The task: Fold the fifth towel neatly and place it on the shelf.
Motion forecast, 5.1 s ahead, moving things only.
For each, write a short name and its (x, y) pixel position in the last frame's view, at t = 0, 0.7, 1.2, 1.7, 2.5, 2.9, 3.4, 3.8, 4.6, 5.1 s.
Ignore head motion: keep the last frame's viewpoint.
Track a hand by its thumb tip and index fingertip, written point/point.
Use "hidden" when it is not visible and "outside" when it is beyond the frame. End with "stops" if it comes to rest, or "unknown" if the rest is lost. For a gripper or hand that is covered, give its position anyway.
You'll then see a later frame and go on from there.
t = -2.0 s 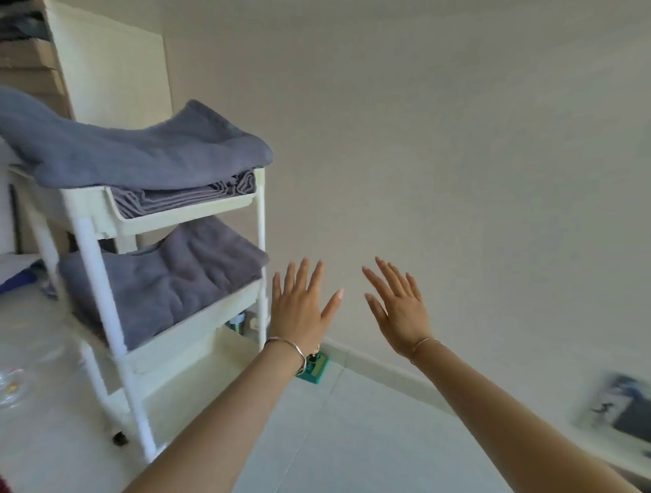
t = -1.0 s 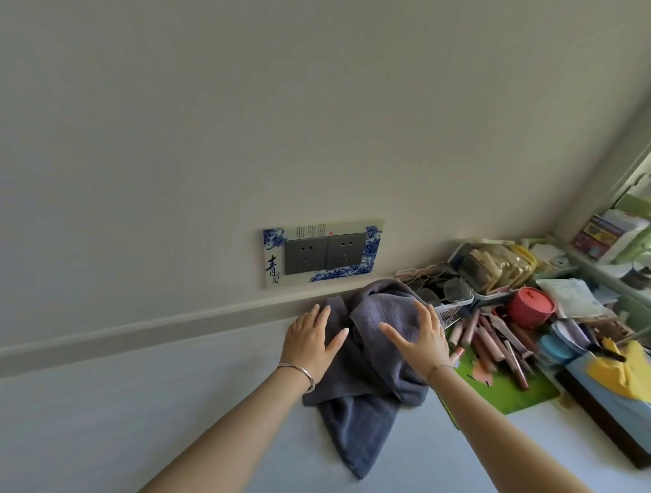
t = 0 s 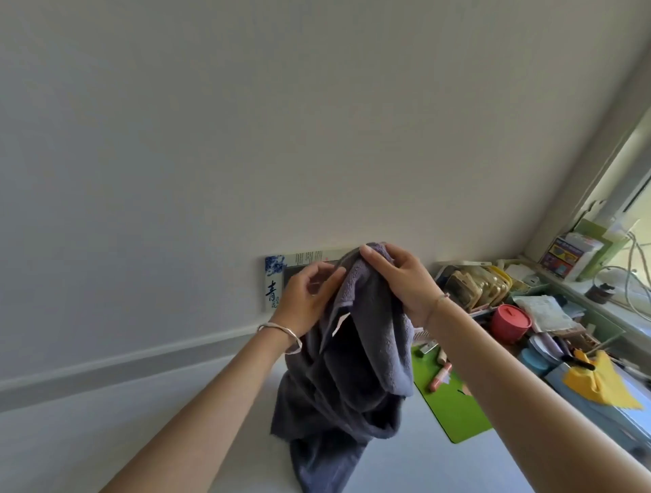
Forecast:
gray-purple towel: (346, 366) outside outside outside outside outside hidden outside (344, 473) (316, 468)
left hand: (344, 271)/(345, 275) (75, 354)/(101, 357) outside/(11, 473) outside outside outside unknown
right hand: (359, 251)/(356, 260) (124, 307)/(114, 333) outside outside outside outside unknown

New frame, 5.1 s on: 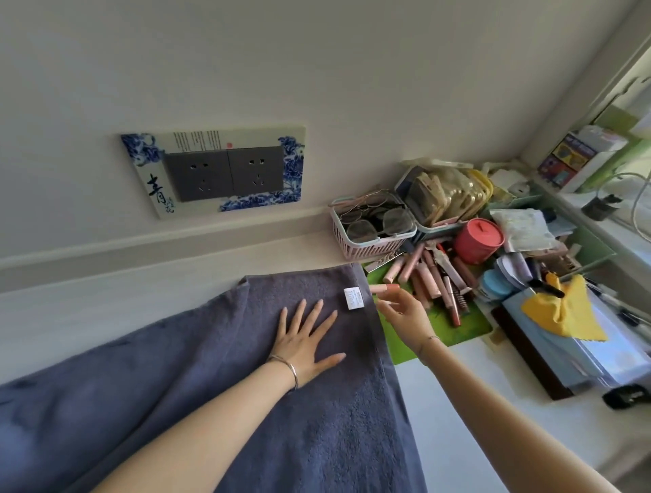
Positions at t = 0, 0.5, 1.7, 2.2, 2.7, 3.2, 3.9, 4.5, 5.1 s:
gray-purple towel: (203, 396) (229, 395) (154, 468) (154, 468) (85, 480) outside (158, 442) (90, 481) outside
left hand: (345, 354)/(335, 305) (360, 351)/(348, 311) (258, 402)/(258, 329) outside outside outside outside outside outside
right hand: (375, 302)/(377, 301) (416, 311)/(419, 309) (348, 360)/(366, 347) outside/(37, 400) outside outside outside outside outside

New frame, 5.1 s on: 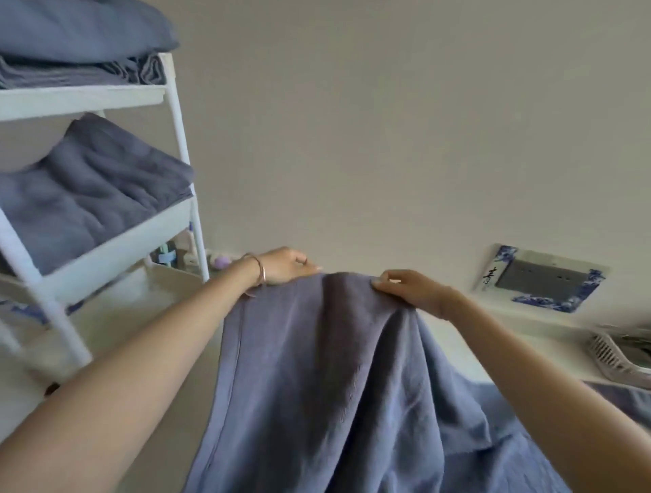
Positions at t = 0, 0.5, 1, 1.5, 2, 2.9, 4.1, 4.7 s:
gray-purple towel: (376, 396) (403, 449) (392, 458) (392, 458) (392, 458) (514, 464) (531, 461) (497, 457)
left hand: (322, 270)/(314, 280) (300, 372)/(287, 355) (289, 355)/(273, 334) (374, 353)/(359, 327) (543, 393)/(521, 367) (591, 362)/(585, 361) (626, 477)/(594, 449) (633, 478)/(597, 451)
right hand: (369, 282)/(381, 292) (328, 353)/(329, 345) (317, 361)/(318, 340) (398, 361)/(403, 339) (616, 419)/(640, 406) outside outside outside

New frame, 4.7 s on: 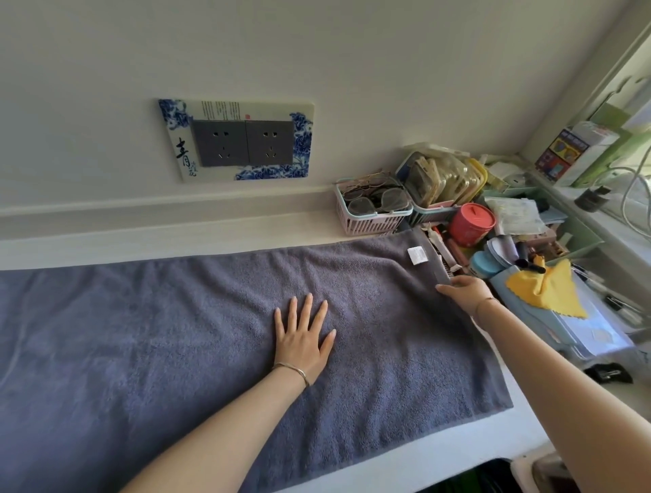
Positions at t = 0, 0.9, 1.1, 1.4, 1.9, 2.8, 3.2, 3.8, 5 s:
gray-purple towel: (244, 356) (85, 399) (118, 395) (118, 395) (118, 395) (118, 395) (118, 395) (118, 395) (130, 385)
pink lip gloss tube: hidden (314, 298) (314, 298) (314, 298) (314, 298) (335, 298) (373, 260) (379, 264) hidden
left hand: (332, 332)/(321, 314) outside outside outside (56, 386)/(65, 392) (250, 322)/(247, 316) (278, 326)/(271, 322) (191, 345)/(171, 332) (43, 420)/(21, 448)
right hand: (434, 287)/(444, 285) outside (68, 317)/(87, 298) (113, 344)/(138, 312) (149, 338)/(163, 333) (335, 292)/(342, 290) (372, 255)/(378, 258) (231, 269)/(232, 259) (107, 306)/(117, 263)

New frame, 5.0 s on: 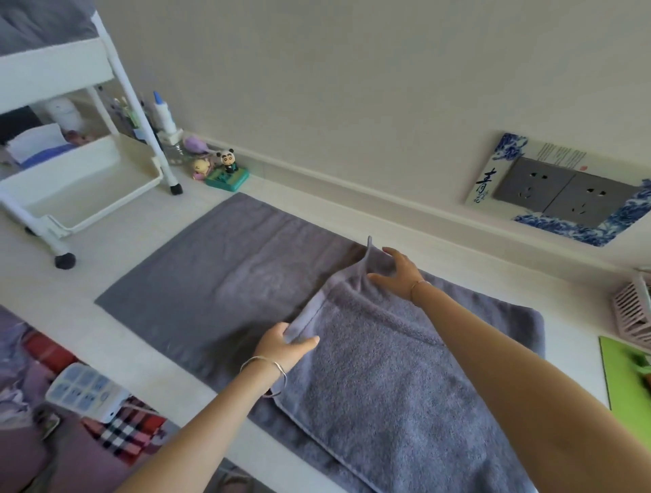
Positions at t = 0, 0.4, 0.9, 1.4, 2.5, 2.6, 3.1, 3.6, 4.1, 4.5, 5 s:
gray-purple towel: (325, 335) (329, 336) (327, 304) (254, 277) (243, 270) (237, 274) (250, 287) (236, 294) (236, 294) (258, 282) (267, 272)
left hand: (317, 335)/(299, 343) (331, 336)/(316, 340) (294, 238)/(305, 244) (171, 233)/(177, 237) (154, 247)/(143, 255) (155, 247)/(133, 258) (131, 278)/(123, 278) (210, 295)/(223, 271) (261, 241)/(262, 230) (294, 224)/(299, 218) (303, 220)/(308, 211)
right hand: (369, 277)/(384, 247) (374, 263)/(376, 256) (336, 144)/(342, 153) (233, 163)/(247, 165) (238, 193)/(246, 196) (236, 194)/(246, 190) (201, 256)/(202, 246) (229, 309)/(247, 297) (327, 271)/(339, 258) (356, 240)/(360, 236) (360, 235)/(368, 251)

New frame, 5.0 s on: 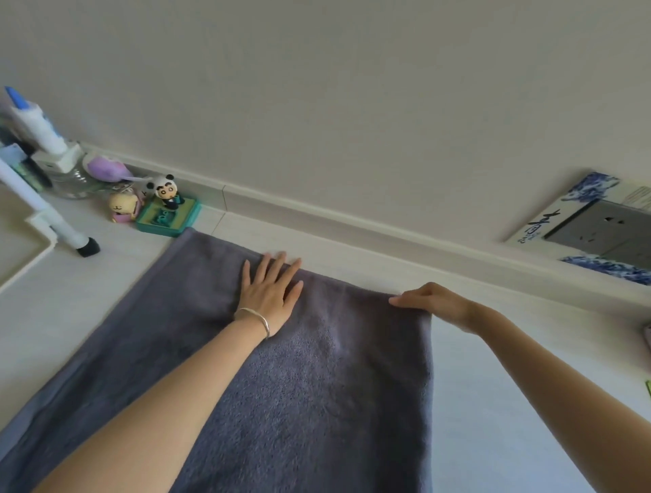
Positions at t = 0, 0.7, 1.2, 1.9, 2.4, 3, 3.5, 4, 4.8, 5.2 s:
gray-purple towel: (264, 376) (285, 385) (288, 383) (262, 374) (262, 374) (262, 374) (262, 374) (262, 374) (288, 382) (279, 409)
left hand: (300, 282)/(298, 257) (321, 282)/(314, 252) (375, 310)/(371, 281) (415, 334)/(404, 322) outside outside outside/(391, 420) (384, 442)/(376, 403) outside/(394, 438) outside
right hand: (388, 304)/(397, 321) (440, 314)/(455, 325) (452, 312)/(480, 330) (493, 375)/(504, 371) outside outside outside (466, 437)/(472, 389) outside outside

